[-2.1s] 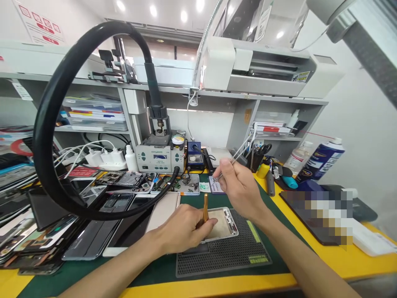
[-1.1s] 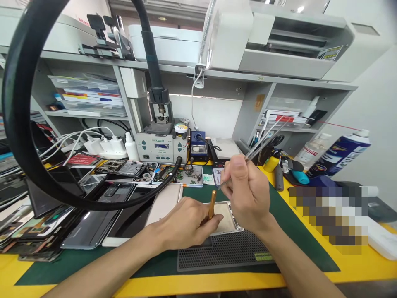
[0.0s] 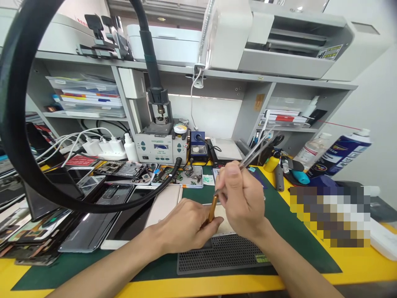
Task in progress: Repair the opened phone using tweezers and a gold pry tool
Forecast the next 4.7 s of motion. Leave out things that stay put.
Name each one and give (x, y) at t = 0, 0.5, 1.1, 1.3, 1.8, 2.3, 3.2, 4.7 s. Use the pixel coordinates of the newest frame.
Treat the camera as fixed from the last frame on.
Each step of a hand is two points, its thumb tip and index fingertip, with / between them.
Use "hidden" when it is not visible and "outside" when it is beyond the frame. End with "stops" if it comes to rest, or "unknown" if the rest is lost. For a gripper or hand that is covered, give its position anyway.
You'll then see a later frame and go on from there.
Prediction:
silver metal tweezers: (243, 164) (256, 161) (242, 166) (254, 164) (259, 160) (261, 160) (256, 163) (262, 167)
right hand: (230, 165)/(220, 188) (235, 166)/(224, 188) (229, 171)/(219, 195) (232, 171)/(221, 194) (238, 164)/(227, 189) (241, 163)/(229, 189) (238, 168)/(226, 190) (241, 168)/(228, 191)

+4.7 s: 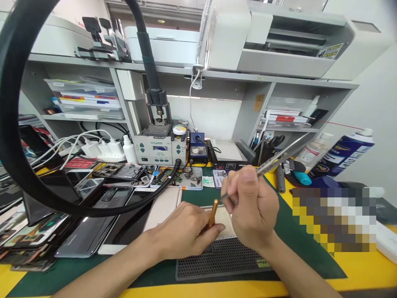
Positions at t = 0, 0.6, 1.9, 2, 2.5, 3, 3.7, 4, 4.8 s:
opened phone: (222, 223) (223, 222) (224, 230) (219, 230) stops
gold pry tool: (212, 217) (213, 217) (208, 212) (206, 210) (203, 202) (200, 200) (206, 206) (208, 208) (194, 182)
silver metal tweezers: (262, 170) (253, 166) (216, 178) (217, 180) (216, 180) (214, 180) (213, 180) (213, 181) (225, 190)
left hand: (219, 227)/(204, 234) (219, 227)/(205, 234) (219, 223)/(207, 228) (220, 221)/(209, 225) (214, 202)/(205, 210) (209, 196)/(204, 204) (219, 202)/(206, 217) (220, 205)/(205, 221) (203, 182)/(200, 187)
right hand: (240, 172)/(227, 195) (238, 170)/(226, 193) (213, 193)/(219, 192) (215, 194)/(220, 190) (215, 195)/(220, 191) (214, 196)/(219, 193) (212, 196)/(217, 192) (212, 196)/(217, 193) (202, 204)/(214, 209)

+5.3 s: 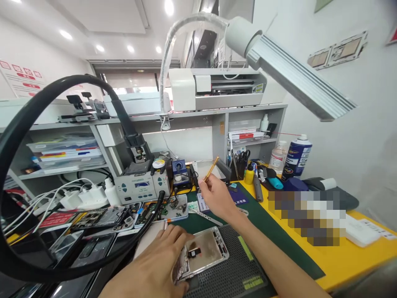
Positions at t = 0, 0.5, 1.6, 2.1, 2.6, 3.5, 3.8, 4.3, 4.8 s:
opened phone: (200, 253) (197, 249) (178, 249) (177, 244) (177, 245) (174, 249) (174, 248) (175, 248) (180, 243)
gold pry tool: (208, 174) (196, 188) (188, 213) (194, 211) (194, 211) (191, 216) (193, 214) (193, 213) (190, 205)
left hand: (182, 291)/(196, 251) (175, 276)/(187, 240) (183, 255)/(185, 250) (183, 250)/(185, 247) (183, 250)/(186, 247) (184, 252)/(185, 250) (184, 253)/(186, 249) (184, 254)/(187, 250) (183, 249)/(185, 247)
right hand: (195, 181)/(198, 186) (182, 199)/(186, 207) (182, 229)/(187, 230) (185, 229)/(187, 236) (185, 229)/(185, 237) (182, 238)/(184, 247) (183, 235)/(186, 245) (183, 234)/(185, 241) (182, 222)/(187, 233)

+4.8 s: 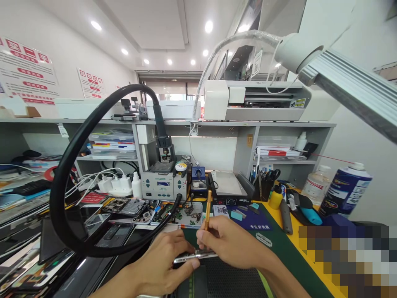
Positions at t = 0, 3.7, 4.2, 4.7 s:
opened phone: (195, 256) hidden (200, 250) (187, 230)
gold pry tool: (207, 217) (227, 215) stops
yellow squeeze bottle with needle tip: (275, 199) (275, 191) (254, 275) (224, 285)
right hand: (199, 233)/(202, 247) (263, 181)/(267, 180) (228, 249)/(221, 245) (201, 266)/(220, 260)

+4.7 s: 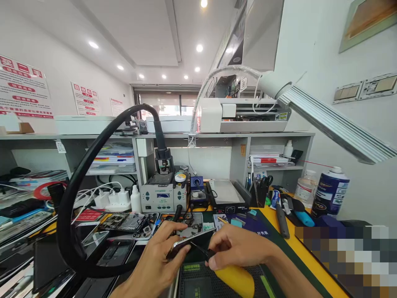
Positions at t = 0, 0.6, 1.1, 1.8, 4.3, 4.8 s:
opened phone: (191, 241) (192, 243) (191, 244) (191, 253) (231, 281) (222, 277)
yellow squeeze bottle with needle tip: (233, 277) (229, 278) (234, 268) (236, 281) (272, 205) (272, 205)
left hand: (185, 245)/(188, 249) (185, 246)/(189, 249) (185, 248)/(188, 251) (187, 254)/(194, 254) (201, 264)/(204, 250) unknown
right hand: (208, 275)/(225, 267) (203, 277)/(216, 268) (210, 263)/(226, 260) (210, 288)/(217, 276) (221, 233)/(225, 231) (233, 228)/(235, 224)

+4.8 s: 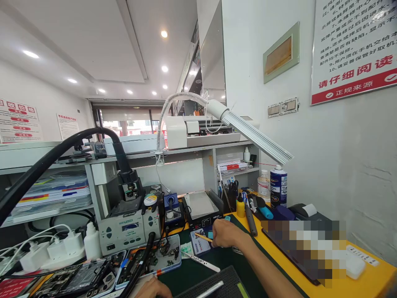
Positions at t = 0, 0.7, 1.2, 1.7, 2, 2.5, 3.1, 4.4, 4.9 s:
gold pry tool: (207, 239) (185, 227) (164, 261) (161, 262) (161, 262) (161, 264) (164, 262) (167, 257) (169, 253)
right hand: (210, 242)/(212, 236) (178, 241)/(188, 242) (152, 291)/(165, 283) (156, 294)/(163, 283) (155, 292)/(163, 283) outside/(158, 295) outside (165, 297)/(163, 294) (166, 289)/(165, 286)

